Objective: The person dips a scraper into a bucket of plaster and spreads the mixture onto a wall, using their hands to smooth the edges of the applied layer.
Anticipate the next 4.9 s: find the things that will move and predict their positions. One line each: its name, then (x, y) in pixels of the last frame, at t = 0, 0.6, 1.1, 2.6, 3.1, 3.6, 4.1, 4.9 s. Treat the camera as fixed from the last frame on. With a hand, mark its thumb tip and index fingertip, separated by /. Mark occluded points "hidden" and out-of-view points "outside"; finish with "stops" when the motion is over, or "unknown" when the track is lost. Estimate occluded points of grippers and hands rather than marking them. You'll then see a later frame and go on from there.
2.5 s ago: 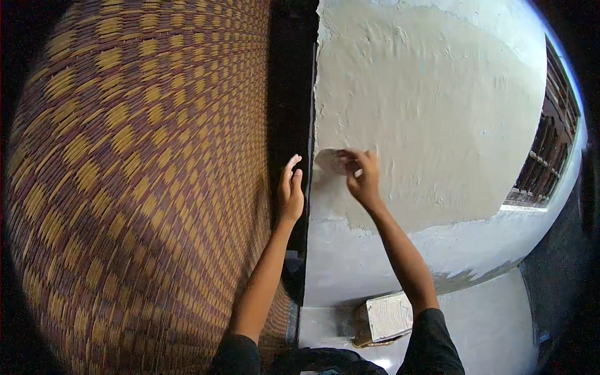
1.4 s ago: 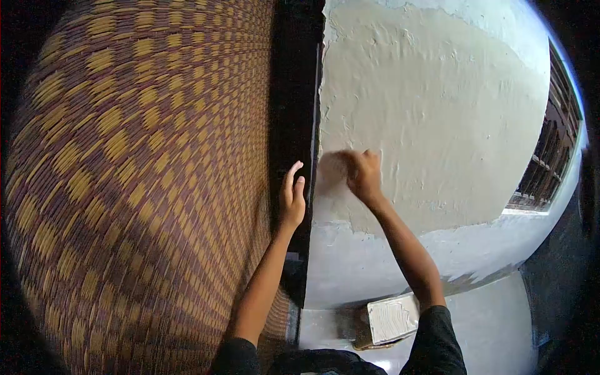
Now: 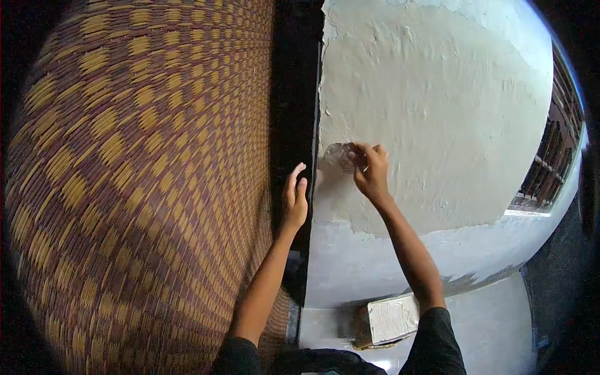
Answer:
flat pink plaster scraper: (343, 157) (357, 147) (332, 164) (418, 145) (435, 152) (468, 164) (457, 182) (440, 275)
right hand: (356, 156)/(354, 146) (367, 153)/(369, 142) (356, 163)/(350, 150) (421, 147)/(424, 142) (438, 155)/(441, 151) (469, 166)/(468, 165) (462, 181)/(464, 179) (446, 273)/(443, 271)

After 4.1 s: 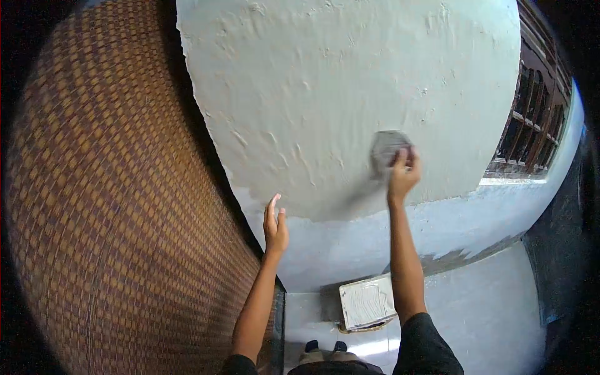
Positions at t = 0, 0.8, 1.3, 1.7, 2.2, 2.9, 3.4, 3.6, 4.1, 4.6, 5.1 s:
flat pink plaster scraper: (391, 153) (408, 256) (388, 289) (380, 294) (384, 312) (384, 309) (391, 307) (396, 306) (407, 279) (413, 223) (349, 189)
left hand: (280, 208)/(276, 194) (372, 265)/(367, 257) (360, 310)/(356, 306) (352, 324)/(348, 322) (351, 324)/(347, 323) (344, 329)/(341, 327) (344, 326)/(341, 324) (347, 325)/(344, 323) (355, 299)/(353, 293) (328, 257)/(325, 246) (241, 219)/(241, 205)
right hand: (398, 151)/(402, 148) (414, 254)/(413, 252) (393, 289)/(391, 288) (385, 299)/(380, 297) (389, 314)/(383, 313) (385, 307)/(380, 307) (388, 306)/(386, 305) (392, 302)/(390, 302) (412, 274)/(408, 271) (422, 224)/(420, 214) (361, 197)/(361, 188)

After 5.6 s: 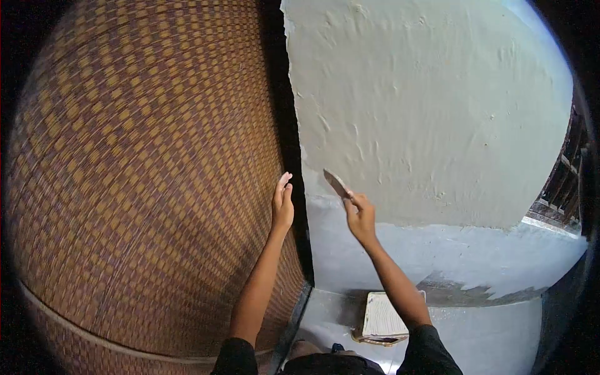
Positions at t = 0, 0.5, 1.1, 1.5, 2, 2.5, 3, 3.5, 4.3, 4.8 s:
flat pink plaster scraper: (337, 185) (314, 182) (320, 186) (322, 185) (327, 194) (325, 204) (352, 171) (347, 173) (344, 182) (317, 185)
right hand: (345, 200)/(345, 188) (314, 199)/(312, 186) (321, 199)/(319, 188) (322, 197)/(322, 188) (326, 203)/(327, 198) (328, 216)/(324, 207) (353, 176)/(357, 172) (347, 179)/(351, 176) (347, 189)/(349, 182) (333, 190)/(329, 182)

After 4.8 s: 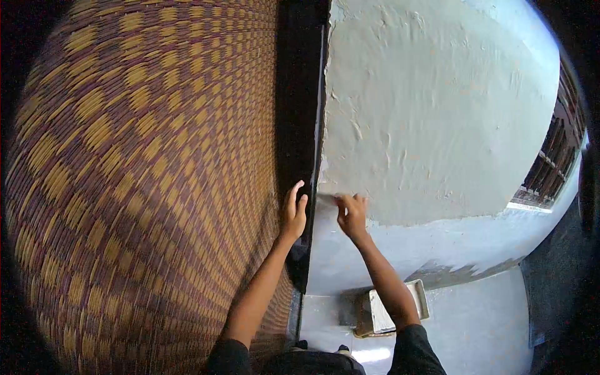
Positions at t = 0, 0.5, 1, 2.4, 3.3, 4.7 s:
flat pink plaster scraper: (330, 198) (353, 167) (358, 179) (354, 193) (370, 195) (402, 193)
left hand: (303, 195)/(302, 182) (302, 195)/(301, 182) (302, 196)/(300, 183) (309, 199)/(306, 185) (313, 205)/(309, 190) (375, 224)/(370, 211)
right hand: (348, 201)/(345, 194) (362, 179)/(362, 166) (361, 185)/(366, 179) (364, 199)/(367, 194) (380, 199)/(383, 195) (414, 198)/(415, 194)

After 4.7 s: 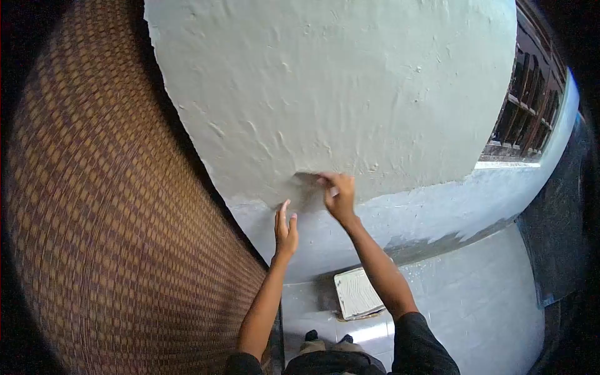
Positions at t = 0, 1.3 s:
flat pink plaster scraper: (311, 177) (396, 269)
left hand: (292, 215)/(287, 201) (364, 285)/(358, 279)
right hand: (329, 180)/(330, 175) (401, 267)/(399, 265)

